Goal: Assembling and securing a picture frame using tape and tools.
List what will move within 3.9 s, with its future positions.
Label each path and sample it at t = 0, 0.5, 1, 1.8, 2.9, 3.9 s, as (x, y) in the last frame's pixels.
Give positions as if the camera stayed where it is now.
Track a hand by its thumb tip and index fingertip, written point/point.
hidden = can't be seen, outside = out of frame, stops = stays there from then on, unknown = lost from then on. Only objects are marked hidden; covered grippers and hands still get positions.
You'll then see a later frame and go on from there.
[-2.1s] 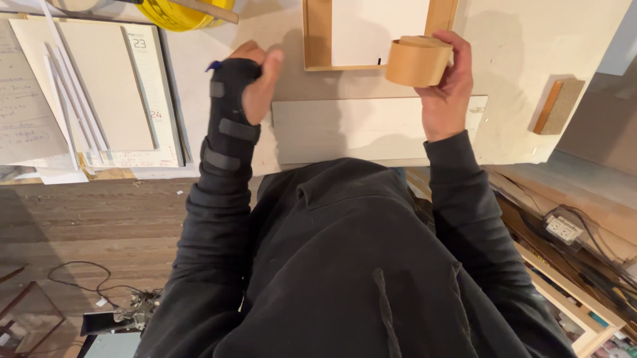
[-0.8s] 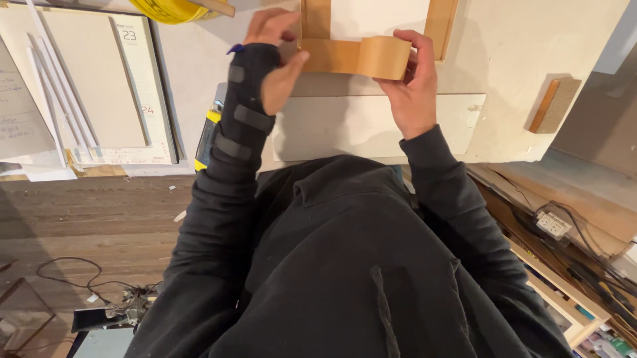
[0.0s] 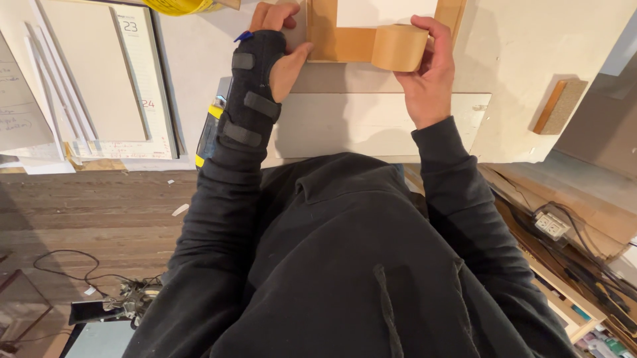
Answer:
roll of brown paper tape: (399, 48) (399, 50) (399, 49) (403, 48) (480, 44) (477, 45)
left hand: (306, 46)/(296, 8) (305, 47)/(295, 10) (305, 47)/(296, 10) (308, 51)/(306, 38) (310, 57)/(310, 36) (308, 58)/(311, 37)
right hand: (390, 60)/(416, 21) (389, 62)/(414, 24) (391, 62)/(415, 23) (393, 62)/(418, 23) (464, 60)/(493, 26) (466, 57)/(500, 22)

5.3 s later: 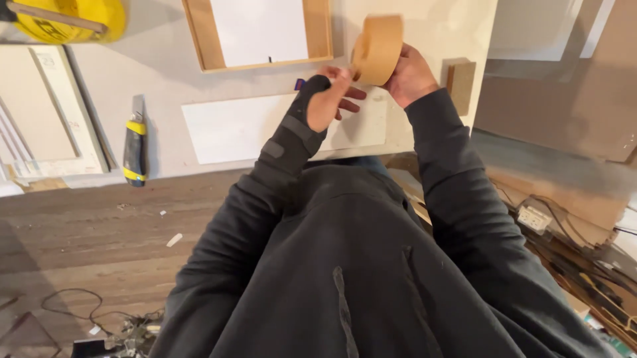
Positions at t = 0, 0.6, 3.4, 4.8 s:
roll of brown paper tape: (378, 50) (362, 43) (408, 30) (369, 82)
left hand: (343, 71)/(345, 77) (358, 111)/(351, 80) (411, 127)/(419, 110) (357, 130)/(359, 121)
right hand: (383, 51)/(374, 36) (377, 44)/(369, 61) outside (374, 130)/(377, 113)

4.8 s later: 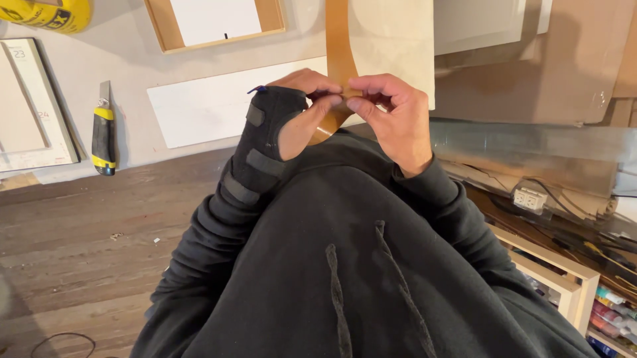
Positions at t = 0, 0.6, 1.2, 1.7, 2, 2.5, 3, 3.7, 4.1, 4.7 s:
roll of brown paper tape: (339, 50) (330, 38) outside outside outside (364, 25) (367, 27) (366, 37) (368, 43) (363, 47)
yellow and black utility knife: (104, 133) (104, 133) (104, 133) (174, 135) (168, 167) outside outside (413, 118) (408, 114) (410, 112)
left hand: (334, 98)/(335, 89) (339, 98)/(327, 95) (357, 129)/(353, 114) (330, 116)/(325, 108) (342, 107)/(340, 104) (346, 88)/(343, 88) (348, 71)/(347, 72) (351, 85)/(355, 80) (356, 106)/(359, 104) (358, 110)/(358, 104)
right hand: (353, 100)/(353, 84) (353, 91)/(351, 88) (301, 84)/(294, 78) (173, 180)/(160, 175) (182, 171)/(163, 152) outside (610, 61)/(616, 41) (411, 140)/(419, 128) (406, 136)/(412, 120) (411, 130)/(415, 120)

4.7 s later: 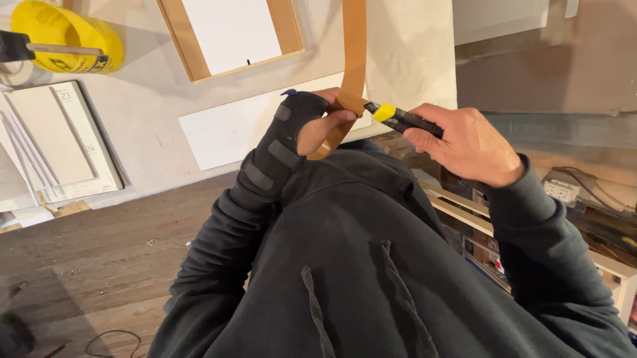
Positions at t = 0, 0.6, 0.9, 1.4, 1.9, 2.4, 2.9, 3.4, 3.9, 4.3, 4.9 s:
roll of brown paper tape: (354, 50) (351, 48) (347, 50) (345, 50) (343, 52) (345, 54) (348, 55) (411, 39) hidden hidden hidden
strip of brown paper tape: hidden hidden hidden hidden hidden (327, 122) (326, 132) (297, 125) (253, 94) (233, 106) (250, 143)
yellow and black utility knife: (400, 118) (394, 123) (395, 128) (587, 57) (416, 57) (416, 66) stops
left hand: (353, 114)/(354, 108) (348, 114)/(349, 110) (347, 117)/(333, 116) (328, 128)/(325, 122) (327, 128)/(335, 105) (324, 129)/(325, 105) (321, 122)/(318, 121) (289, 118)/(288, 88) (200, 47)/(195, 38) (169, 97)/(145, 67) (210, 160)/(209, 137)
right hand: (406, 133)/(412, 122) (402, 142)/(410, 131) (401, 144)/(409, 133) (593, 65)/(568, 75) (415, 87)/(434, 54) (349, 110)/(348, 106) (372, 78)/(368, 77) outside (293, 129)/(291, 124) (303, 118)/(300, 100) (314, 122)/(291, 112)

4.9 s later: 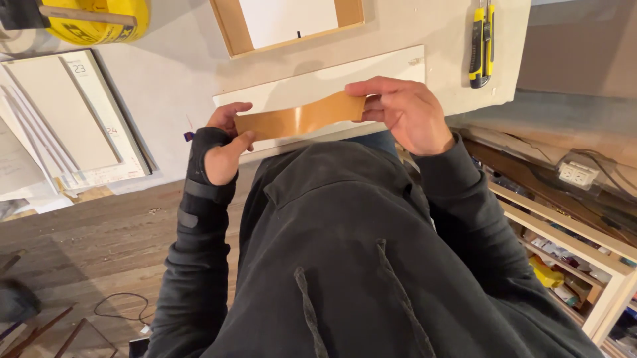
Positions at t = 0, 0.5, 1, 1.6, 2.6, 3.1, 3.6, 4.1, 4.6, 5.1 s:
strip of brown paper tape: (301, 118) (311, 123) (338, 119) (388, 111) (261, 99) (275, 138) (265, 118) (284, 111) (306, 129) (294, 121)
left hand: (251, 135)/(250, 109) (256, 144)/(254, 121) (300, 131)/(289, 102) (389, 127)/(383, 112) (249, 140)/(251, 134) (259, 160)/(264, 147) (248, 142)/(246, 134) (269, 138)/(269, 131) (287, 130)/(282, 128) (256, 121)/(263, 122)
right hand: (379, 99)/(355, 87) (374, 104)/(368, 103) (381, 113)/(381, 113) (410, 100)/(408, 98) (363, 79)/(352, 89) (295, 133)/(289, 117) (337, 69)/(344, 70) (391, 159)/(387, 146) (323, 136)/(326, 125) (326, 119)/(329, 111)

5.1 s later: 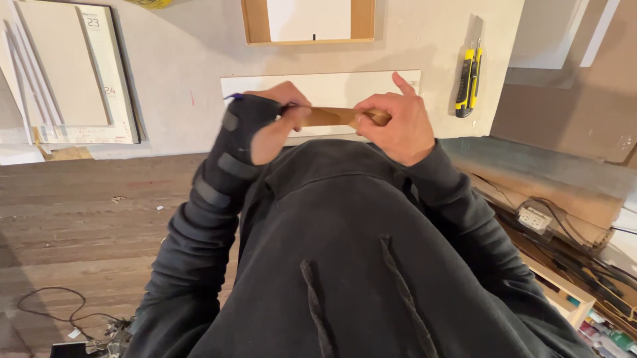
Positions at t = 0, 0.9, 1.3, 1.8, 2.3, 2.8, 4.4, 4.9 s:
strip of brown paper tape: (331, 116) (326, 115) (339, 118) (319, 136) (329, 136) (318, 112) (264, 92) (274, 90)
left hand: (302, 108)/(307, 110) (293, 102)/(302, 100) (315, 113)/(315, 108) (296, 103)/(304, 98) (307, 136)/(312, 122) (266, 116)/(260, 111) (238, 126)/(243, 96) (231, 117)/(243, 94)
right hand: (357, 120)/(360, 115) (346, 125)/(341, 90) (345, 115)/(353, 116) (350, 128)/(348, 126) (332, 158)/(331, 113) (364, 112)/(368, 120) outside unknown

